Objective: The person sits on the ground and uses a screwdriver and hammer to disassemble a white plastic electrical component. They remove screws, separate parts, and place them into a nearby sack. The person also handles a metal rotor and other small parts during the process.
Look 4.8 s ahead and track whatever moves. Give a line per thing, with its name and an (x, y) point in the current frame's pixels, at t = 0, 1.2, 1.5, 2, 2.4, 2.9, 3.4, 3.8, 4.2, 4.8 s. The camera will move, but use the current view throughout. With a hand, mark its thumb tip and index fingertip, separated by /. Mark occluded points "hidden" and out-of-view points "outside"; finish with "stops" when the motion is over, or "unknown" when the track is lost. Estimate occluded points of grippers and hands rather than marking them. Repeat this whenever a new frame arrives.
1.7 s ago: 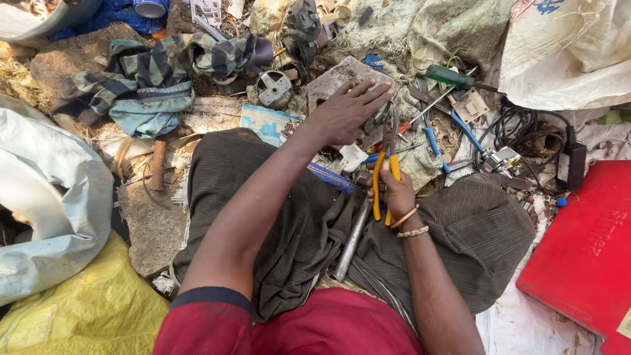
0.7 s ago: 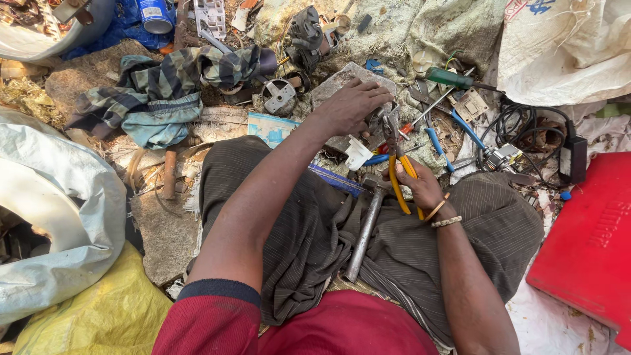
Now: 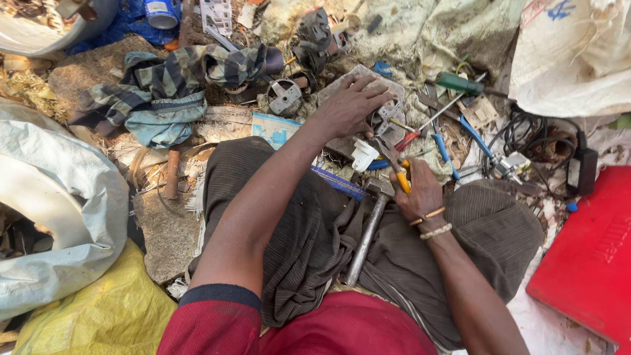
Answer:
yellow-handled pliers: (396, 166) (313, 76) (504, 112) (478, 152) stops
metal hammer: (369, 233) (369, 233) (369, 233) (369, 233) (368, 228) (381, 220) (450, 163) (384, 135) (347, 138) (398, 130)
metal motor frame with white plastic parts: (380, 120) (356, 98) (356, 98) (355, 102) (365, 104) (309, 112) (313, 110) (314, 109) (314, 114) (330, 113)
left hand: (368, 134)/(393, 92) (350, 142)/(349, 116) (342, 155)/(342, 135) (347, 128)/(327, 111) (339, 125)/(332, 104) (298, 120)/(286, 111) (298, 116)/(289, 110) (294, 112)/(289, 108) (302, 120)/(292, 118) (312, 125)/(306, 115)
right hand: (391, 173)/(409, 160) (335, 89)/(332, 52) (485, 131)/(530, 100) (396, 181)/(399, 185) (350, 238)/(361, 227) (380, 218)/(384, 212) (420, 186)/(470, 156) (377, 164)/(397, 139) (353, 164)/(362, 127) (387, 161)/(405, 138)

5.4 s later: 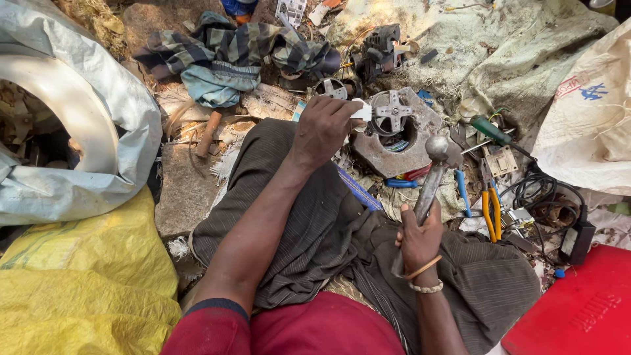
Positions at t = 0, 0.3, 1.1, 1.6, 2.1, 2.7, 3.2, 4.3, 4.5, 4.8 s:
metal hammer: (427, 194) (401, 192) (410, 163) (397, 160) (402, 237) (392, 229) (400, 216) (390, 227) (391, 232) (390, 234)
metal motor frame with white plastic parts: (387, 112) (412, 88) (382, 109) (379, 113) (322, 69) (323, 84) stops
metal rotor with shaft: hidden (401, 130) (401, 130) (401, 130) (401, 130) (406, 146) (367, 178) hidden hidden hidden
left hand: (363, 123)/(358, 105) (370, 107)/(358, 89) (362, 116)/(349, 135) (352, 108)/(346, 114) (283, 66)/(293, 78) (394, 108)/(388, 103) (364, 102)/(356, 87) (288, 92)/(276, 80) (331, 76)/(330, 66) (294, 56)/(284, 47)
right hand: (403, 207)/(419, 196) (384, 214)/(401, 197) (395, 179)/(418, 168) (390, 183)/(408, 170) (396, 232)/(395, 229) (382, 226)/(383, 226) (394, 212)/(393, 215) (383, 225)/(382, 224) (382, 230)/(381, 227) (381, 230)/(381, 228)

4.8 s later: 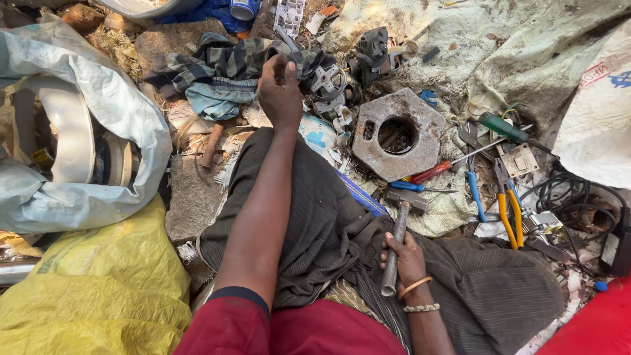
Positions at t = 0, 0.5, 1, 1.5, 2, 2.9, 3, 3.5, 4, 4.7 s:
yellow-handled pliers: (508, 205) (508, 205) (508, 205) (508, 205) (506, 194) (478, 201) stops
metal motor frame with white plastic parts: (327, 89) (330, 90) (319, 72) (367, 129) (363, 129) (367, 136) (368, 139) (382, 156) (383, 164) (387, 158)
small silver wrench: hidden hidden hidden hidden hidden hidden hidden hidden (552, 188) (453, 190)
left hand: (290, 65)/(281, 58) (347, 100)/(325, 57) (319, 78)/(290, 45) (362, 114)/(347, 105) (353, 113)/(331, 90) (361, 150)/(347, 102) (362, 158)/(355, 105) (381, 169)/(360, 136) (367, 186)/(376, 135) (378, 185)/(378, 137)
right hand: (388, 235)/(390, 232) (388, 237)/(390, 233) (387, 231)/(390, 221) (356, 251)/(374, 233) (493, 209)/(504, 211) (506, 188)/(519, 180) (504, 192)/(523, 181) (502, 191)/(528, 186) (559, 179)/(561, 176) (451, 187)/(443, 174)

